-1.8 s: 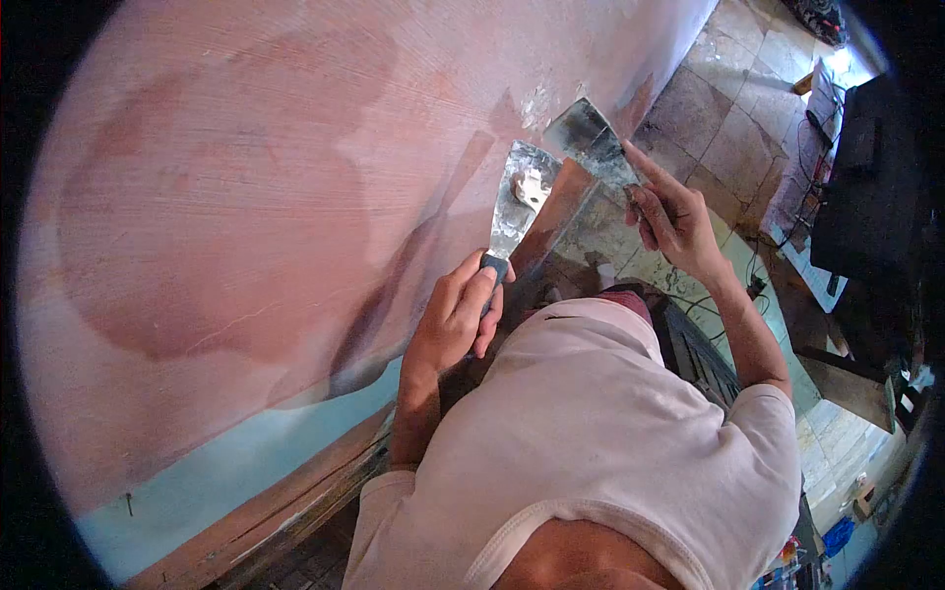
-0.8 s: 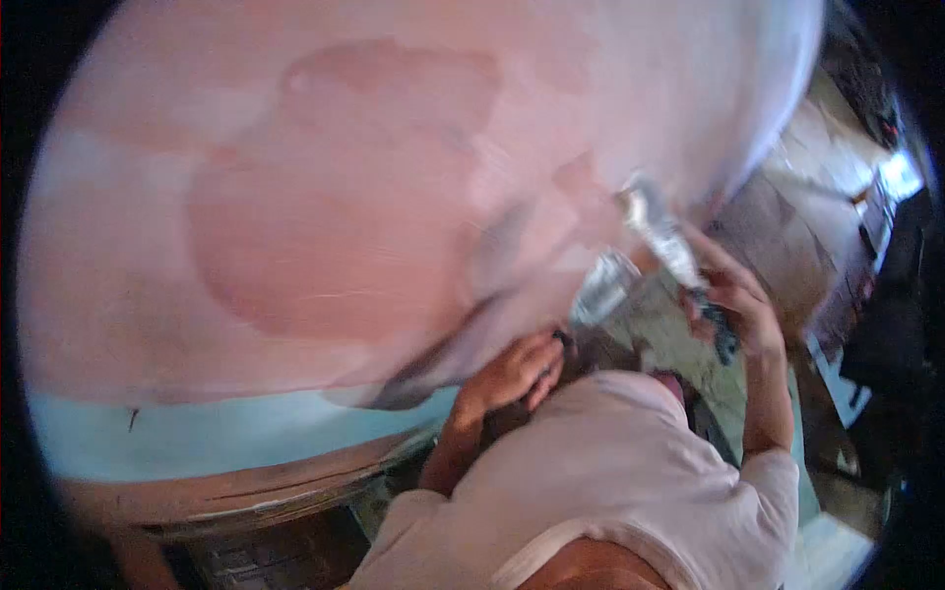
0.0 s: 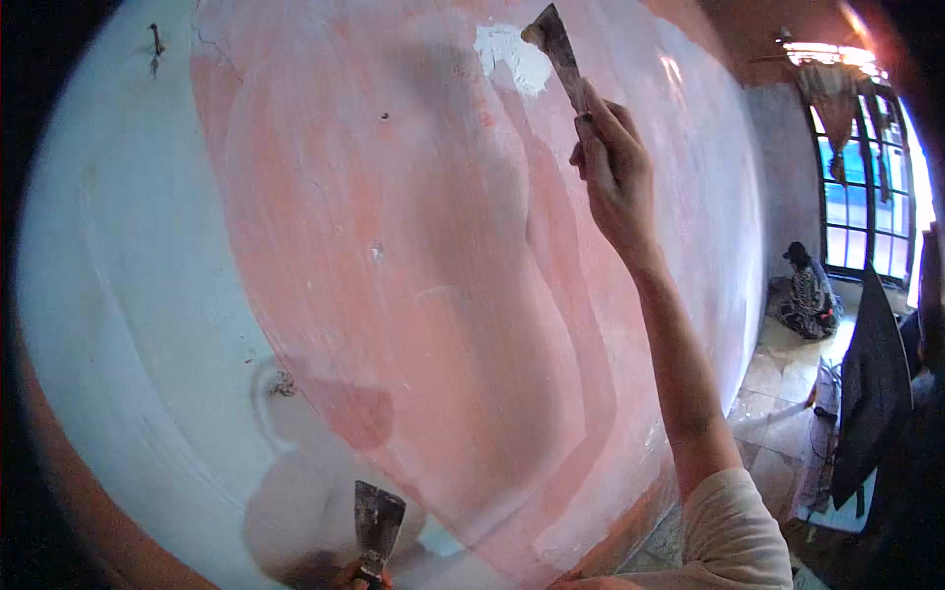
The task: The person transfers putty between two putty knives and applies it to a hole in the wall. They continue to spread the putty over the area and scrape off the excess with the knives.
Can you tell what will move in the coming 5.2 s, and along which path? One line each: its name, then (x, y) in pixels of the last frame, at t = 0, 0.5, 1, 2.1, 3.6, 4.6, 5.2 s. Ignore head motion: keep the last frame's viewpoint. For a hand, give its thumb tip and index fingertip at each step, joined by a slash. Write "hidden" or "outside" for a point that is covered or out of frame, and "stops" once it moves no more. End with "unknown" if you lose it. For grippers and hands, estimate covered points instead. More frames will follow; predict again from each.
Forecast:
wider putty knife with black handle: (577, 94) (499, 99) (492, 103) (533, 82) (544, 77) (510, 100) (517, 72)
right hand: (586, 126)/(582, 88) (520, 125)/(500, 81) (518, 141)/(487, 97) (568, 118)/(540, 84) (557, 110)/(537, 67) (522, 137)/(507, 103) (536, 108)/(519, 73)

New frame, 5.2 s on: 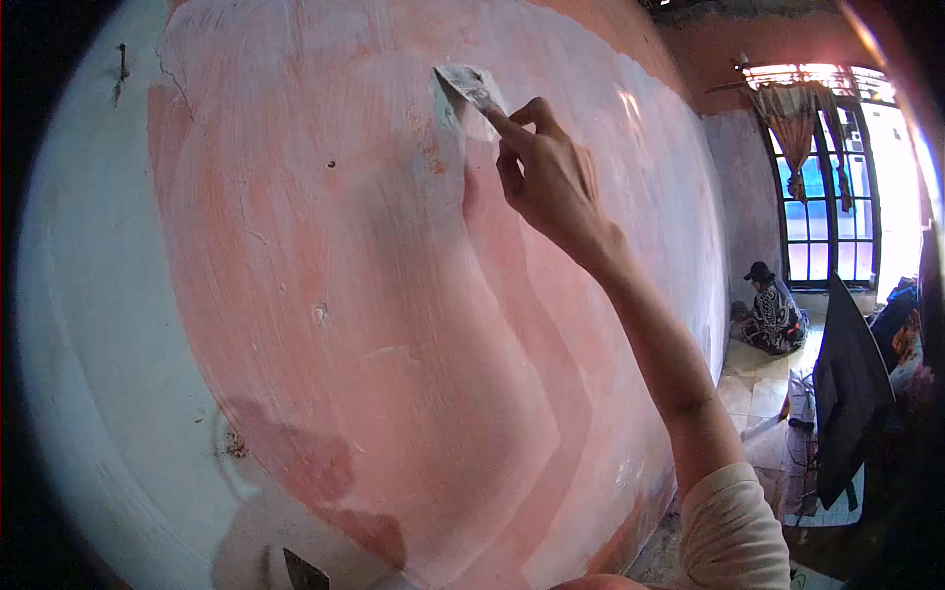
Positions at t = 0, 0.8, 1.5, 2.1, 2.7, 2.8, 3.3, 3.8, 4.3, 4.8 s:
narrower putty knife with dark handle: hidden hidden hidden hidden (584, 426) (589, 422) (575, 411) (581, 391) (590, 385) (607, 368)
wider putty knife with black handle: (495, 114) (498, 122) (508, 115) (628, 265) (609, 374) (615, 378) (652, 359) (631, 365) (592, 352) (597, 321)
right hand: (511, 152)/(497, 114) (517, 164)/(495, 121) (527, 156)/(506, 118) (663, 272)/(625, 248) (632, 394)/(617, 377) (640, 399)/(624, 383) (659, 376)/(658, 358) (646, 378)/(639, 366) (610, 343)/(578, 341) (608, 341)/(612, 310)

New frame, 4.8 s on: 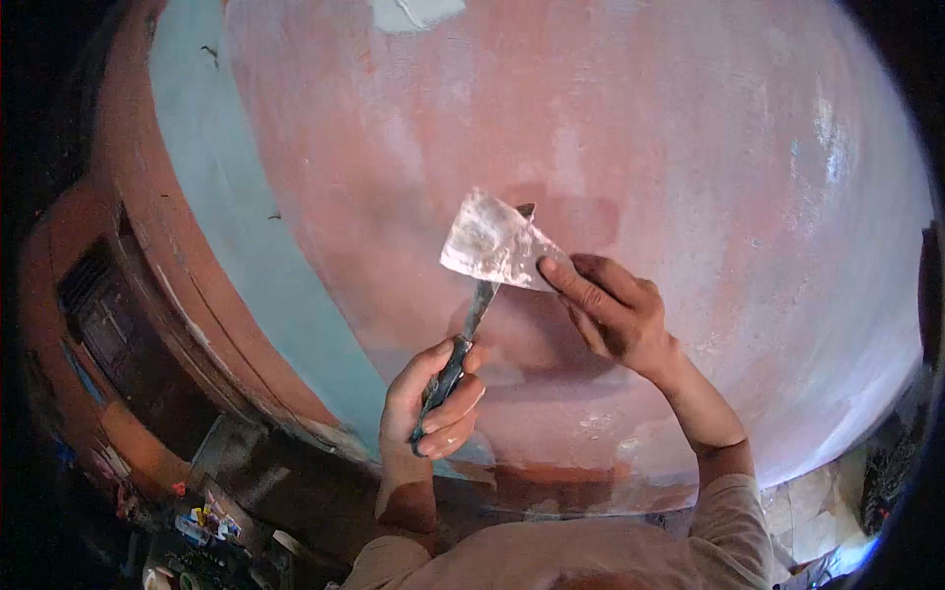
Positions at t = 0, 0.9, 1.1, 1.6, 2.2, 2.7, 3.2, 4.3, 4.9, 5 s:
narrower putty knife with dark handle: (474, 320) (384, 309) (397, 312) (419, 332) (295, 324) (326, 323) (346, 318) (321, 318) stops
wider putty knife with black handle: (548, 267) (524, 307) (544, 278) (536, 268) (574, 164) outside outside outside outside outside
left hand: (443, 342)/(462, 360) (364, 322)/(371, 341) (375, 328)/(381, 344) (392, 344)/(409, 369) (285, 344)/(307, 346) (315, 341)/(338, 345) (335, 337)/(360, 343) (306, 336)/(333, 345) stops
right hand: (577, 302)/(550, 267) (540, 323)/(514, 301) (577, 279)/(546, 248) (558, 304)/(522, 268) (623, 204)/(557, 154) outside outside outside outside outside

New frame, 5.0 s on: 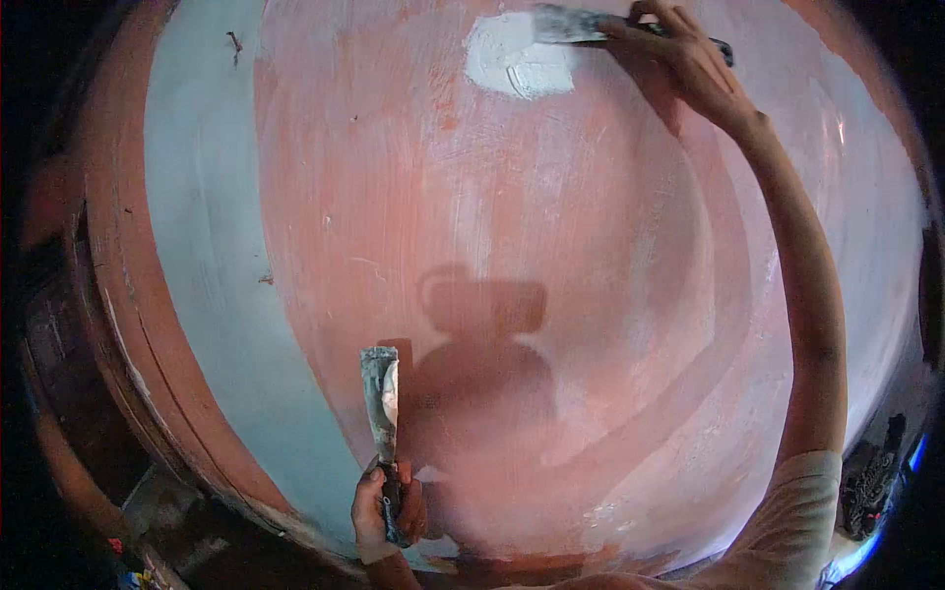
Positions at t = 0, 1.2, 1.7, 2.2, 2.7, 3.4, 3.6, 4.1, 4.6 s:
narrower putty knife with dark handle: (385, 444) (384, 446) (335, 429) (353, 426) (358, 433) stops
wider putty knife with black handle: (622, 31) (567, 29) (529, 71) (546, 147) (523, 83) (519, 113) (524, 149) (532, 157) (532, 111)
left hand: (369, 467)/(404, 474) (365, 471)/(400, 482) (316, 450)/(343, 466) (331, 447)/(363, 461) (337, 452)/(367, 469) (339, 456)/(371, 471) (335, 460)/(368, 473) (341, 458)/(372, 470) (341, 453)/(372, 468)
right hand: (649, 51)/(606, 23) (603, 73)/(561, 26) (538, 112)/(516, 63) (562, 200)/(536, 145) (537, 119)/(512, 73) (533, 162)/(509, 116) (541, 195)/(511, 139) (540, 204)/(523, 151) (533, 156)/(530, 114)

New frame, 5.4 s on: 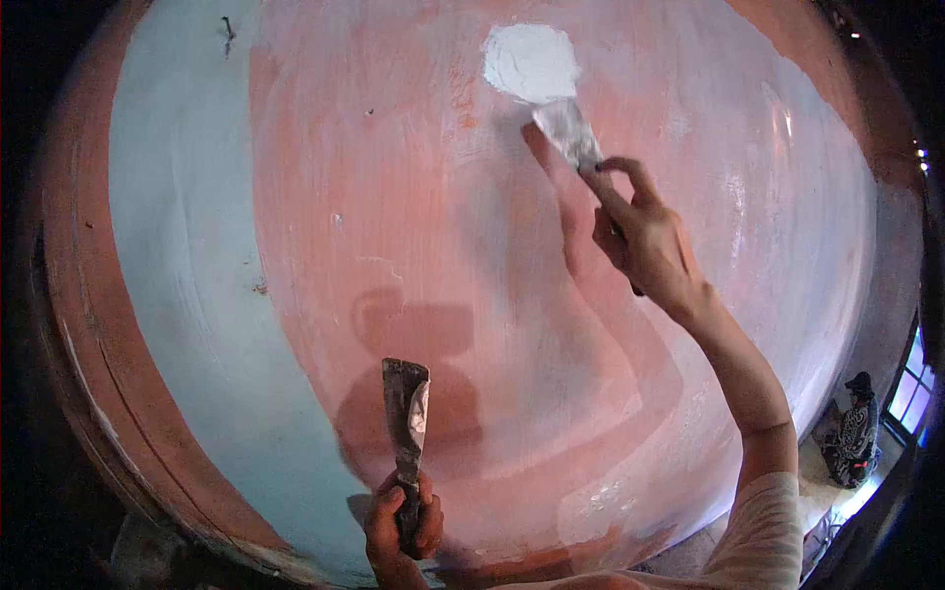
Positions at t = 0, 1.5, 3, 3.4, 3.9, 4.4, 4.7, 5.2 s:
narrower putty knife with dark handle: (408, 457) (412, 456) (479, 436) (484, 456) (475, 464) (513, 472) (529, 473) (510, 481)
wider putty knife with black handle: (592, 171) (574, 167) (621, 385) (609, 403) (644, 358) (640, 362) (640, 367) (612, 425)
left hand: (390, 487)/(424, 495) (390, 485)/(424, 494) (462, 458)/(491, 478) (466, 484)/(499, 498) (439, 478)/(456, 505) (486, 495)/(500, 508) (501, 503)/(517, 515) (483, 509)/(502, 518)
right hand: (607, 214)/(585, 168) (581, 213)/(561, 156) (630, 401)/(616, 391) (625, 414)/(609, 400) (670, 371)/(648, 353) (658, 377)/(644, 357) (657, 382)/(645, 365) (642, 435)/(622, 422)

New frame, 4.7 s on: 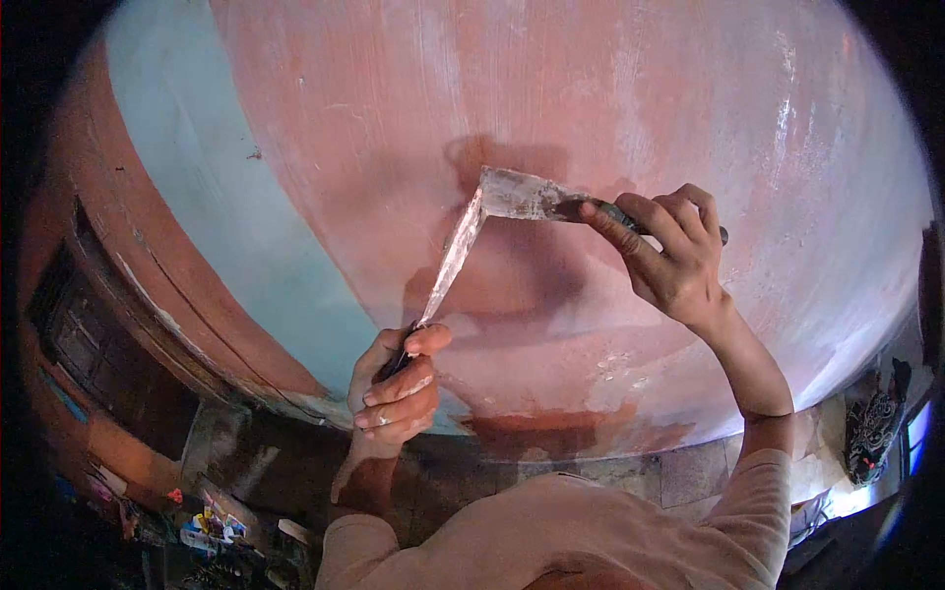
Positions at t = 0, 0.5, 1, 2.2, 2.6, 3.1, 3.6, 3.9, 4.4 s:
narrower putty knife with dark handle: (433, 304) (420, 310) (443, 338) (423, 336) (446, 325) (425, 323) (451, 365) (452, 379) (453, 380)
wider putty knife with black handle: (589, 209) (543, 272) (596, 267) (573, 302) (557, 261) (566, 296) (606, 282) (585, 307) (586, 315)
left hand: (402, 330)/(403, 344) (392, 334)/(396, 345) (416, 351)/(444, 375) (399, 350)/(423, 379) (418, 339)/(439, 357) (400, 341)/(430, 367) (426, 373)/(432, 394) (425, 385)/(429, 410) (431, 385)/(430, 410)
right hand: (621, 235)/(587, 205) (593, 297)/(544, 269) (614, 287)/(614, 260) (578, 313)/(572, 289) (580, 302)/(553, 268) (591, 330)/(557, 303) (628, 287)/(605, 269) (602, 309)/(579, 293) (601, 318)/(577, 305)

